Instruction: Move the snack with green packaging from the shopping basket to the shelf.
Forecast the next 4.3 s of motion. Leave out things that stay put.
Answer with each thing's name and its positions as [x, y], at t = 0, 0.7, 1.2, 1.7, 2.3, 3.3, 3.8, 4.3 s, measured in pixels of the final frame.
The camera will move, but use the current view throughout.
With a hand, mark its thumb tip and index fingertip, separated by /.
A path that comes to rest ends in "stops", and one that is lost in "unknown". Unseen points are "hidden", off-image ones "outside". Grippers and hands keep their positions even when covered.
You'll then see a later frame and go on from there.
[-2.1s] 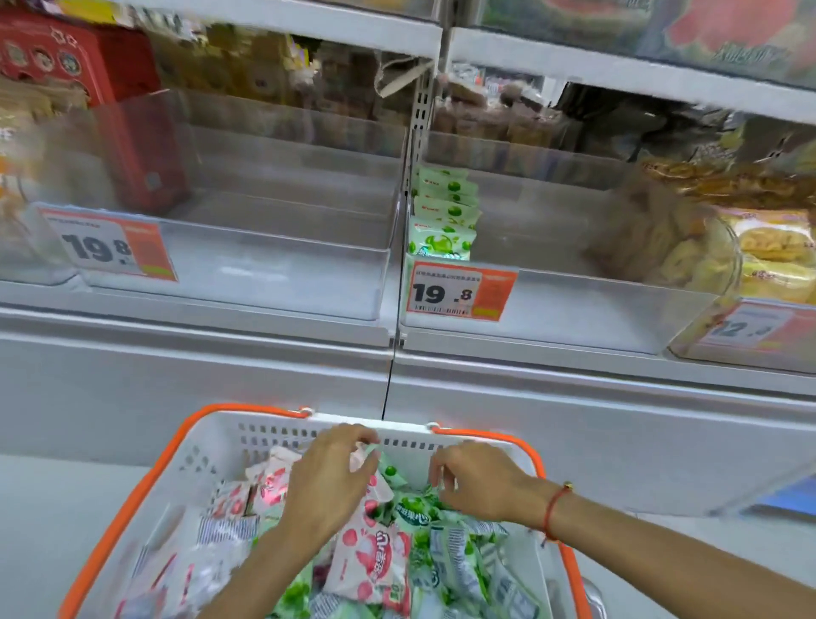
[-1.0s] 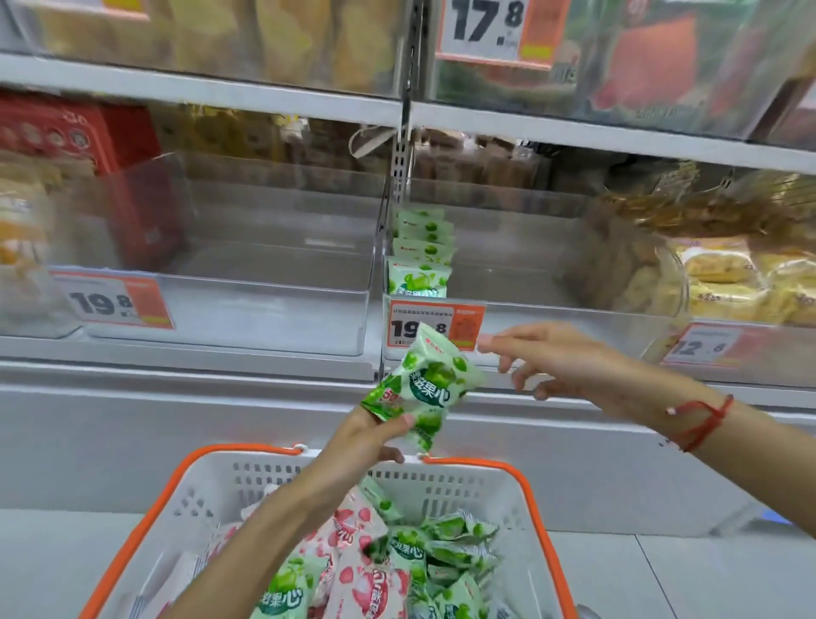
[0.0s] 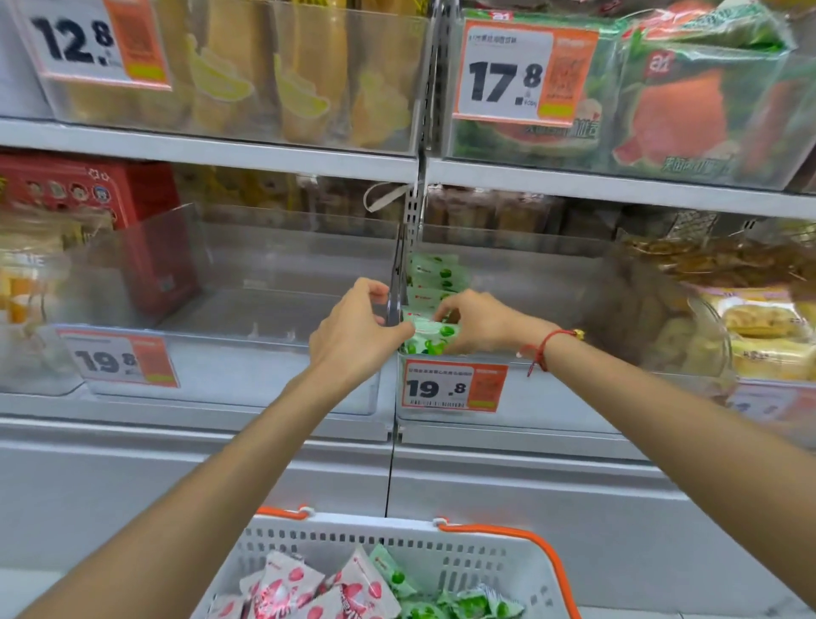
green snack packet: hidden hidden hidden outside [458, 590] [445, 336] [446, 348] [446, 330]
left hand: [415, 318]/[387, 286] [422, 319]/[394, 258] [407, 365]/[410, 350] outside/[384, 574] [443, 592]/[431, 573] [455, 287]/[446, 267] [439, 350]/[435, 324] [433, 346]/[430, 299]
right hand: [437, 351]/[432, 318] [437, 350]/[440, 323] [473, 380]/[474, 377] outside/[458, 601] [460, 564]/[456, 560] [447, 341]/[449, 322] [455, 359]/[467, 363] [444, 349]/[466, 325]

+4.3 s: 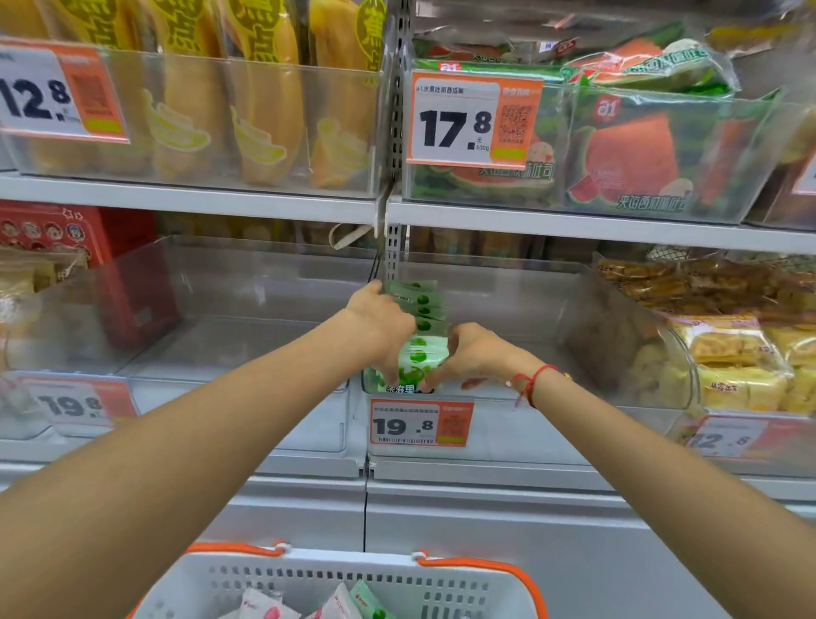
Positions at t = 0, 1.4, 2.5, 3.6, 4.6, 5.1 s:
green snack packet: hidden outside [425, 605] [423, 371] [410, 367] [410, 367]
green snack packet: outside outside outside outside [360, 615] [372, 582]
left hand: [404, 381]/[403, 332] [392, 520]/[401, 512] [409, 573]/[407, 562] [396, 379]/[410, 380] outside [350, 617]/[353, 551]
right hand: [415, 385]/[438, 358] [459, 561]/[445, 558] [412, 604]/[434, 549] [422, 389]/[429, 398] outside [384, 579]/[393, 579]

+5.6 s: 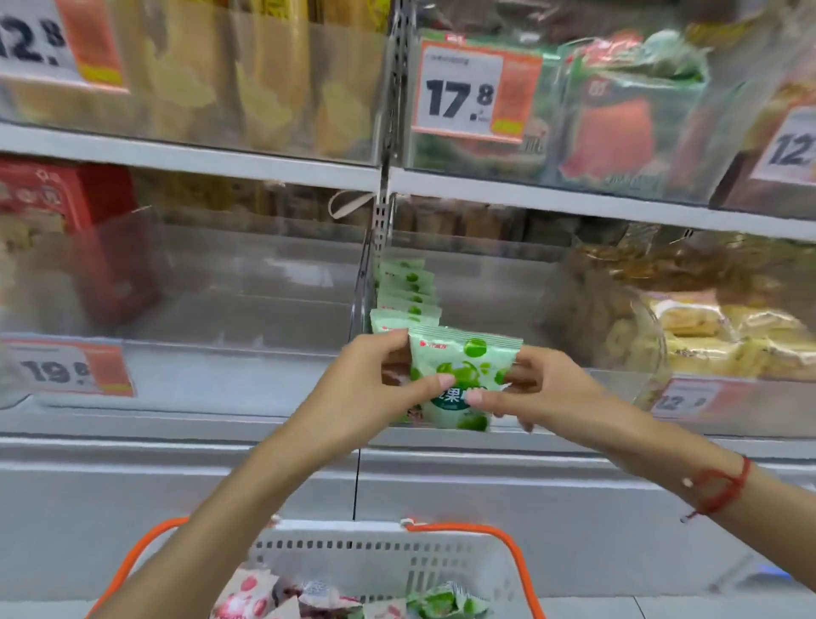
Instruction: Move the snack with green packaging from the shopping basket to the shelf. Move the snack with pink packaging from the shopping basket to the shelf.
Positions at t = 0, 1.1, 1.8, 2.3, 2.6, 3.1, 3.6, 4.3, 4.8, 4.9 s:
green snack packet: [459, 376] [443, 284] stops
pink snack packet: [385, 610] [385, 610] [385, 610] [385, 610] [385, 610] [389, 604] [181, 355] [181, 270] [187, 262] [192, 262]
left hand: [453, 381]/[456, 355] [419, 284]/[409, 271] [471, 288]/[478, 279] [394, 523]/[399, 516] outside [372, 584]/[365, 597] [113, 303]/[141, 317] [59, 299]/[61, 347] [63, 300]/[80, 329] [63, 300]/[89, 317]
right hand: [461, 398]/[459, 365] [441, 284]/[463, 285] [475, 303]/[477, 302] [439, 548]/[434, 547] [397, 618]/outside outside/[387, 609] [214, 369]/[219, 378] [178, 271]/[207, 270] [178, 265]/[215, 262] [195, 259]/[234, 260]

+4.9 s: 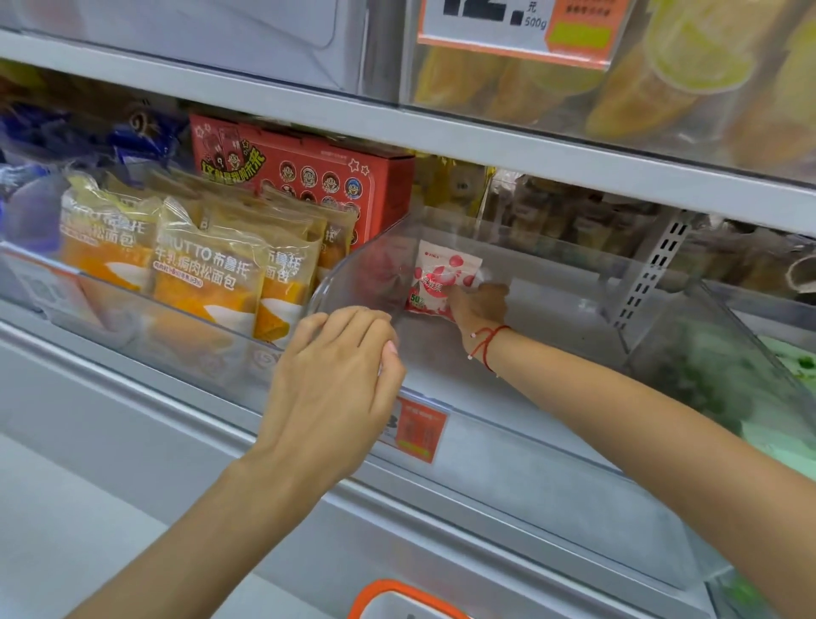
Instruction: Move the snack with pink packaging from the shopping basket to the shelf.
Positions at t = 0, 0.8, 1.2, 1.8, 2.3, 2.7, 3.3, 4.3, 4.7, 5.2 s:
green snack packet: outside outside outside outside outside outside outside [808, 410] outside outside
left hand: [383, 338]/[388, 354] [465, 380]/[455, 389] outside outside outside outside outside outside outside outside
right hand: [445, 276]/[478, 283] [517, 417]/[516, 411] outside outside outside outside outside [787, 413]/[805, 422] outside outside

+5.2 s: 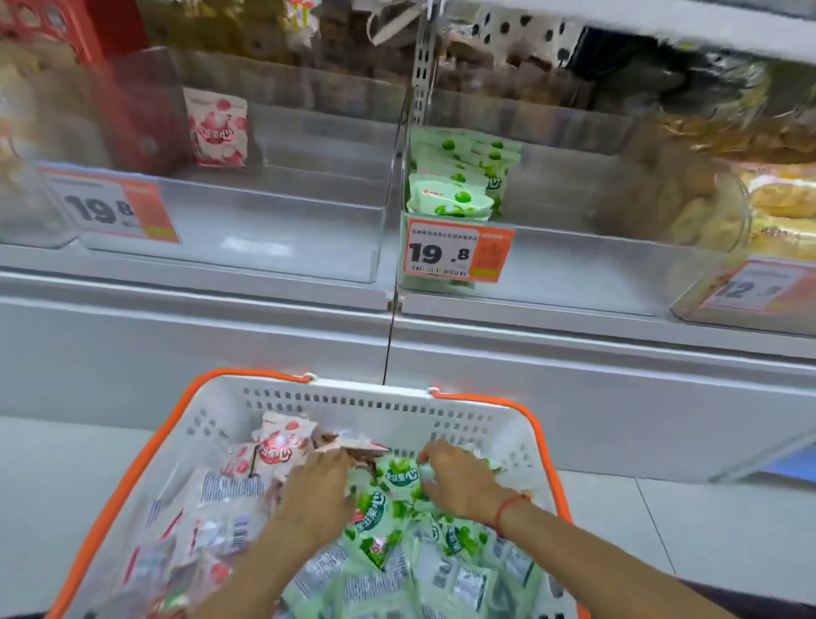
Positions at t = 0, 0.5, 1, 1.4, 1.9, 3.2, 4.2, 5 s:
green snack packet: [374, 517] [379, 504] [458, 340] [578, 152] [492, 185] [502, 182] stops
green snack packet: hidden hidden hidden hidden hidden hidden [443, 515] [513, 199]
left hand: [361, 484]/[360, 450] [362, 498]/[355, 458] [448, 352]/[451, 331] [554, 156]/[547, 136] [486, 181]/[470, 168] [516, 174]/[528, 166] [406, 534]/[423, 481] [500, 195]/[477, 210]
right hand: [418, 475]/[419, 452] [379, 506]/[408, 501] [467, 364]/[476, 326] [573, 172]/[568, 156] [487, 185]/[504, 176] [535, 192]/[541, 182] [437, 510]/[437, 463] [515, 204]/[506, 208]

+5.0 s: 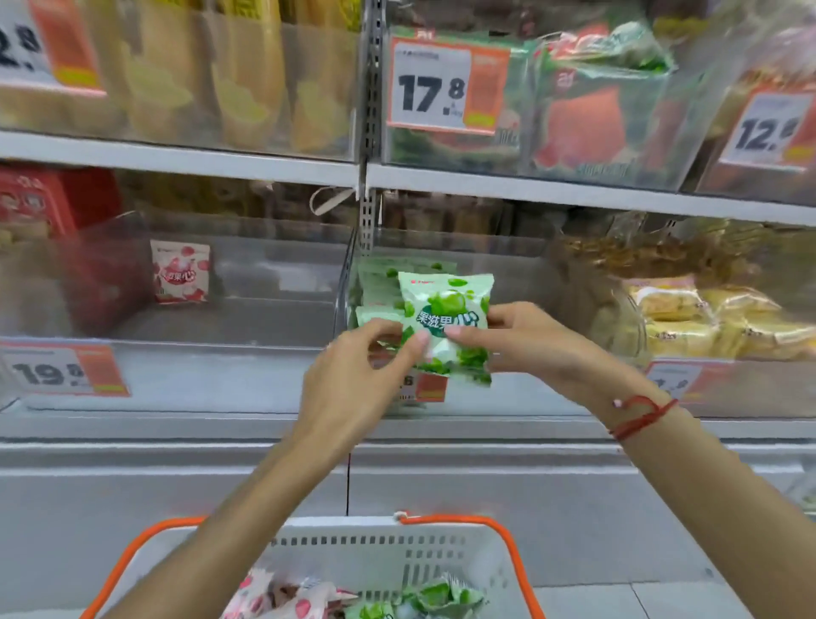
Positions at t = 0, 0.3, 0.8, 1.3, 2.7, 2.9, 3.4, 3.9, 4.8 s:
green snack packet: [445, 324] [497, 294] [443, 305] [438, 304] [440, 293] [440, 293] [440, 293] hidden hidden
green snack packet: hidden hidden hidden hidden [423, 585] [413, 519] [424, 353] [456, 312] [446, 312]
left hand: [429, 330]/[414, 337] [404, 315]/[404, 324] [397, 315]/[392, 340] [413, 320]/[417, 315] [412, 614]/[404, 551] [402, 543]/[389, 503] [412, 392]/[391, 371] [395, 329]/[391, 336] [391, 348]/[399, 330]
right hand: [444, 333]/[440, 332] [488, 300]/[496, 298] [435, 310]/[453, 311] [446, 308]/[457, 296] [441, 580]/[422, 581] [433, 506]/[406, 513] [422, 370]/[413, 366] [456, 320]/[463, 315] [475, 311]/[482, 289]

